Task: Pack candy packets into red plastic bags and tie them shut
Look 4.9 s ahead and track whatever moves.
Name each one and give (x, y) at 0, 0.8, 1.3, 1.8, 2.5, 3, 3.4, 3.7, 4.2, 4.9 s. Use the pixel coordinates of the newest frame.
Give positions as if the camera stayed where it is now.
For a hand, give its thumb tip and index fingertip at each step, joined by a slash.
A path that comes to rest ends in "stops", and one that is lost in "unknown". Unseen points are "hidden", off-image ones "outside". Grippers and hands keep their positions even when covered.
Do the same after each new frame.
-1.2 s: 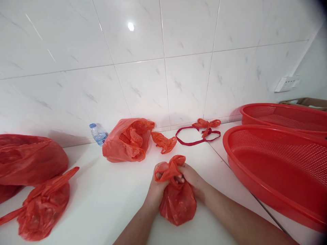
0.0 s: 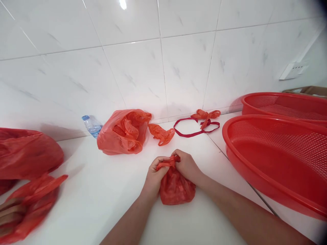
red plastic bag of candy: (176, 184) (182, 180) (193, 180) (186, 185) (49, 192) stops
red plastic bag: (161, 134) (161, 134) (161, 134) (161, 134) (161, 134) (161, 140) (166, 147) (169, 151) (163, 155) (163, 153)
left hand: (169, 166)/(169, 161) (173, 173)/(182, 170) (212, 220)/(216, 207) (187, 201)/(188, 188) (137, 183)/(135, 168) (162, 160)/(150, 144) (156, 160)/(157, 156) (136, 163)/(138, 156) (175, 175)/(184, 172) (161, 167)/(161, 157)
right hand: (175, 163)/(173, 161) (182, 150)/(180, 148) (183, 151)/(181, 152) (181, 149)/(181, 152) (173, 149)/(169, 136) (170, 144)/(169, 147) (176, 148)/(174, 152) (199, 148)/(196, 147) (187, 154)/(184, 153) (188, 151)/(187, 151)

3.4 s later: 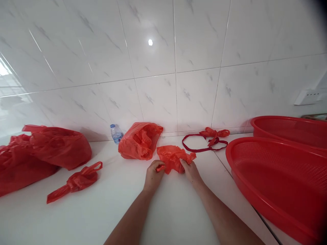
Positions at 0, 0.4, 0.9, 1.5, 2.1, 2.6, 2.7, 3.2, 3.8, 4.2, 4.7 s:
red plastic bag: (173, 158) (175, 162) (168, 165) (169, 163) (165, 167) (187, 184) (185, 184) (177, 186) (181, 183) (183, 180) (182, 183)
left hand: (163, 167)/(164, 164) (147, 167)/(149, 162) (179, 182)/(187, 182) (167, 174)/(168, 165) (170, 183)/(172, 179) (179, 181)/(177, 182) (177, 179)/(178, 179) (171, 192)/(173, 177) (173, 178)/(174, 173) (182, 190)/(179, 174) (169, 179)/(164, 166)
right hand: (182, 159)/(180, 163) (202, 162)/(200, 161) (191, 166)/(189, 165) (192, 163)/(191, 163) (169, 190)/(165, 190) (187, 172)/(190, 166) (183, 178)/(185, 165) (185, 183)/(183, 176) (189, 164)/(190, 175) (190, 162)/(191, 162) (189, 166)/(189, 162)

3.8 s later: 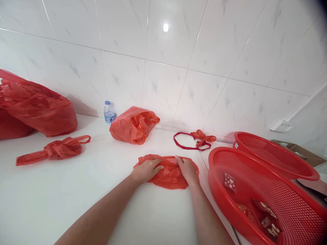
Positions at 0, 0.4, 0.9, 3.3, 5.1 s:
red plastic bag: (168, 171) (170, 169) (168, 171) (166, 177) (168, 188)
handful of candy packets: (261, 216) (261, 216) (261, 216) (234, 173) (158, 178)
left hand: (161, 166)/(162, 161) (167, 177)/(167, 163) (159, 165)/(157, 153) (145, 159)/(144, 165) (136, 190)/(133, 175)
right hand: (178, 156)/(176, 166) (180, 155)/(180, 155) (178, 158)/(178, 155) (234, 177)/(241, 181) unknown

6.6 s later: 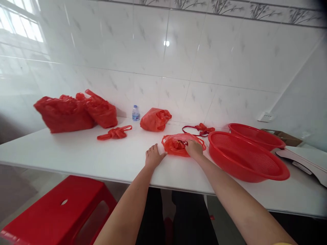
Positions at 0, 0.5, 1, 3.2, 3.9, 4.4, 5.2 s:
left hand: (166, 152)/(158, 144) (167, 140)/(162, 135) (165, 137)/(162, 136) (166, 139)/(165, 141) stops
right hand: (189, 145)/(188, 144) (215, 137)/(213, 135) (200, 153)/(195, 150) unknown

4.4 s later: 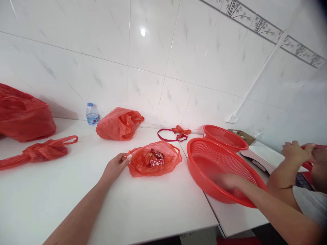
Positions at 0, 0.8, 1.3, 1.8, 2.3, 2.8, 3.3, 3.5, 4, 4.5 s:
red plastic bag: (154, 159) (153, 160) (153, 160) (153, 162) (157, 148) (150, 152) (154, 151) (151, 151) (150, 155) (149, 157)
left hand: (130, 157)/(130, 157) (130, 157)/(130, 158) (130, 157)/(130, 158) (134, 162)/(134, 154) (135, 118)/(132, 114) (120, 151)/(112, 136) (145, 145)/(145, 144) (140, 145)/(141, 146) (143, 147)/(145, 146) (137, 145)/(141, 146)

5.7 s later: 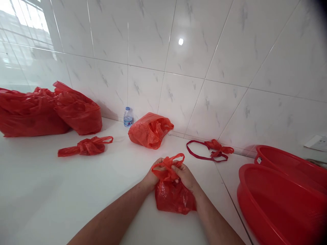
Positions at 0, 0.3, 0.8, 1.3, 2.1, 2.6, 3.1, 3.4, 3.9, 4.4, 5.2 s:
red plastic bag: (173, 191) (174, 190) (174, 191) (173, 190) (176, 192) (178, 194) (178, 192) (177, 190) (176, 175) (176, 174) (171, 179)
right hand: (172, 165)/(169, 164) (174, 162)/(174, 165) (176, 167)/(171, 166) (176, 170)/(174, 170) (180, 168)/(179, 165) (181, 168)/(181, 163) (182, 169)/(180, 163) (194, 163)/(192, 160) (204, 165)/(208, 162) (207, 166)/(211, 163) (171, 175)/(172, 175)

